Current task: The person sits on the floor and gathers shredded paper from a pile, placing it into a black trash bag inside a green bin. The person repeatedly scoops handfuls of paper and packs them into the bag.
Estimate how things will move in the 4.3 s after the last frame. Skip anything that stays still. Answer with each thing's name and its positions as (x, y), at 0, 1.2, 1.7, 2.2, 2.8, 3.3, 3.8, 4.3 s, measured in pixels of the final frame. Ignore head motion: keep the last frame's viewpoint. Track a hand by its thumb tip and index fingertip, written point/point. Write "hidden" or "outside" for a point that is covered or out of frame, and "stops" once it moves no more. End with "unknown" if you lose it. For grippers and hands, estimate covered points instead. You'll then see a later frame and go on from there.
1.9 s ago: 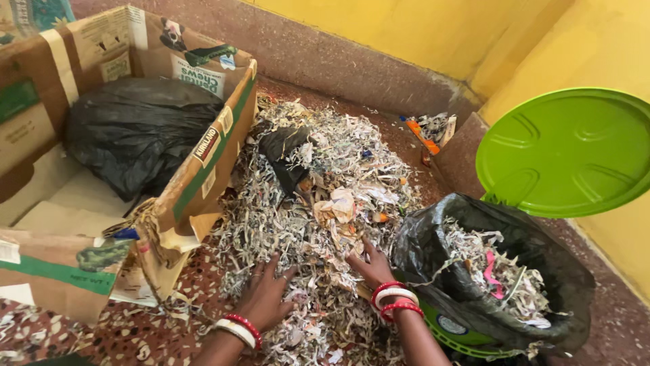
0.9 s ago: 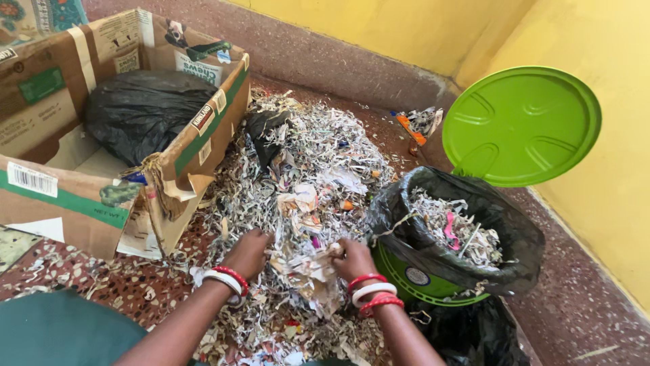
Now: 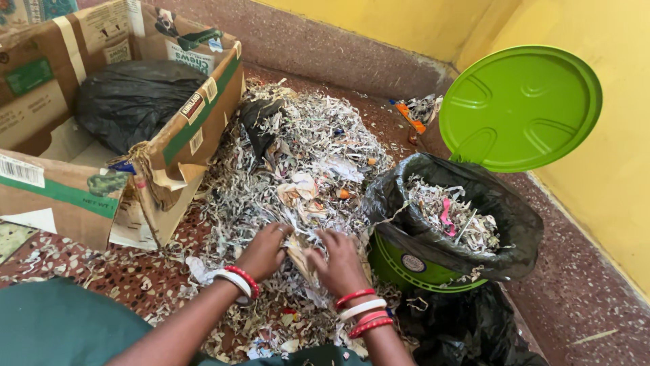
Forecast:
clump of shredded paper with cardboard scrap: (302, 254) (293, 262) (301, 260) (304, 229) (338, 203) (405, 188) (495, 191) (477, 210)
left hand: (281, 250)/(292, 229) (268, 259)/(278, 241) (267, 250)/(283, 236) (268, 215)/(273, 207) (307, 172)/(316, 165) (377, 152)/(388, 150) (460, 159)/(472, 153) (456, 210)/(464, 178)
right hand: (309, 253)/(319, 229) (308, 276)/(309, 245) (333, 262)/(329, 246) (345, 224)/(355, 216) (374, 178)/(368, 172) (439, 165)/(430, 154) (527, 181)/(521, 165) (497, 213)/(496, 201)

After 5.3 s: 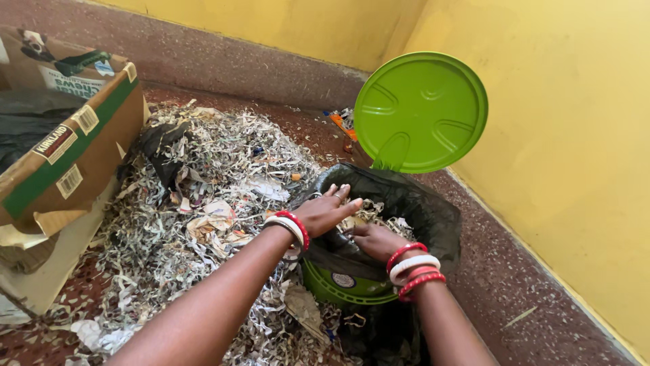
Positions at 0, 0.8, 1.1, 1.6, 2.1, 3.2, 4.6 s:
clump of shredded paper with cardboard scrap: (364, 222) (366, 221) (354, 217) (346, 221) (358, 225) (375, 231) (375, 228)
left hand: (357, 206)/(342, 188) (354, 228)/(341, 194) (303, 202)/(298, 180) (319, 192)/(318, 193) (339, 200)/(344, 202) (379, 231)/(366, 210) (375, 247)/(363, 229)
right hand: (356, 240)/(351, 238) (346, 245)/(339, 237) (354, 239)/(345, 233) (362, 212)/(353, 198) (370, 208)/(369, 195) (392, 223)/(395, 208) (395, 230)/(393, 222)

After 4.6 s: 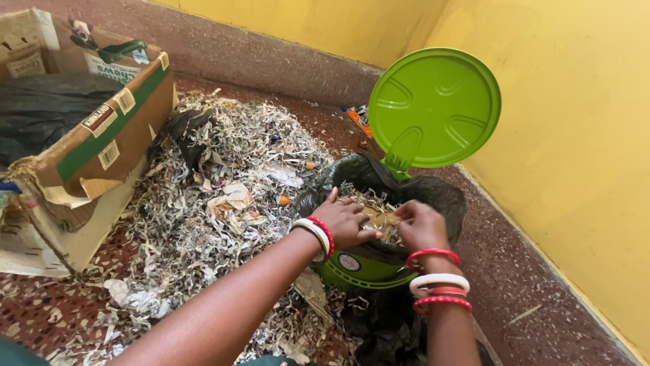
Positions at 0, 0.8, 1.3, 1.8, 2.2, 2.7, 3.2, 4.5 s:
clump of shredded paper: hidden hidden (256, 265) (256, 265) (250, 276) (253, 270) (255, 258) (366, 164)
left hand: (379, 236)/(368, 219) (278, 230)/(280, 192) (241, 263)/(251, 229) (224, 270)/(228, 247) (211, 279)/(223, 261) (213, 276)/(226, 265) (208, 263)/(229, 247) (334, 147)/(346, 147)
right hand: (400, 222)/(398, 214) (313, 220)/(312, 202) (287, 255)/(285, 237) (303, 285)/(310, 256) (283, 298)/(299, 266) (302, 304)/(291, 279) (308, 260)/(295, 245) (404, 154)/(402, 133)

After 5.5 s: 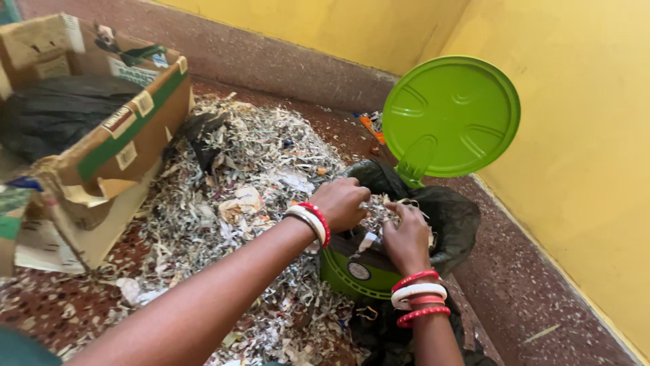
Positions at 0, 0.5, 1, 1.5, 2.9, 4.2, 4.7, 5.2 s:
clump of shredded paper: hidden hidden (269, 260) (258, 270) (270, 258) (264, 242) (272, 204) (336, 172)
left hand: (366, 215)/(363, 203) (288, 217)/(286, 203) (250, 255)/(255, 233) (233, 285)/(239, 263) (250, 266)/(254, 247) (241, 226)/(246, 222) (258, 171)/(265, 168) (312, 138)/(327, 135)
right hand: (389, 219)/(391, 206) (323, 221)/(320, 207) (284, 256)/(282, 239) (277, 292)/(272, 275) (310, 261)/(302, 250) (316, 231)/(312, 227) (335, 189)/(332, 182) (392, 154)/(389, 144)

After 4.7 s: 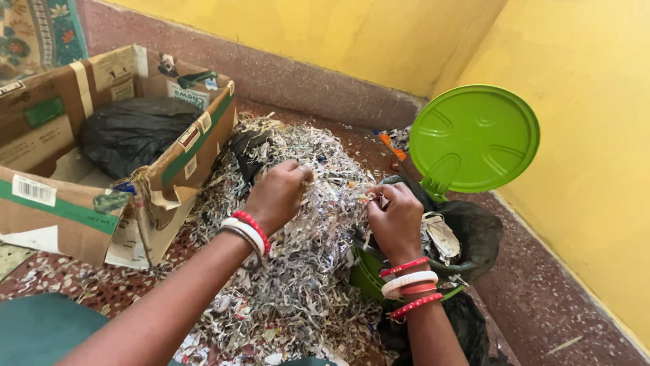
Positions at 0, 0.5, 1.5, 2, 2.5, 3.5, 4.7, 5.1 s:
clump of shredded paper: (333, 208) (393, 182) (448, 217) (422, 220) (424, 227) (424, 227) hidden hidden
small clump of shredded paper: hidden hidden hidden hidden hidden (337, 252) (393, 221) (411, 225)
left hand: (303, 183)/(308, 180) (353, 154)/(366, 152) (426, 224)/(427, 207) (394, 228)/(394, 211) (340, 249)/(341, 217) (285, 269)/(287, 265) (280, 288)/(287, 274) (278, 282)/(288, 266)
right hand: (372, 199)/(370, 193) (425, 169)/(423, 160) (444, 229)/(450, 222) (424, 234)/(422, 221) (358, 244)/(351, 235) (379, 222)/(375, 214) (391, 226)/(397, 213) (344, 244)/(342, 230)

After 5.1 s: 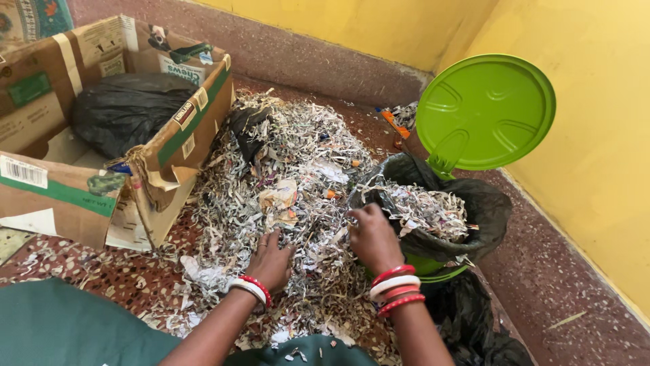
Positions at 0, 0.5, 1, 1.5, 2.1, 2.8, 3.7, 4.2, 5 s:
clump of shredded paper: (317, 264) (308, 267) (307, 264) (305, 266) (314, 239) (328, 199) (400, 172) (478, 177) (421, 210)
left hand: (283, 268)/(293, 252) (278, 269)/(291, 258) (281, 269)/(291, 262) (276, 270)/(282, 270) (281, 228)/(288, 224) (277, 160)/(283, 148) (361, 131)/(375, 118) (454, 135)/(460, 122) (403, 212)/(401, 196)
right hand: (351, 229)/(348, 215) (331, 287)/(324, 269) (325, 276)/(318, 249) (324, 285)/(315, 265) (346, 229)/(340, 220) (374, 186)/(365, 174) (436, 154)/(435, 141) (524, 164)/(526, 158) (405, 219)/(402, 226)

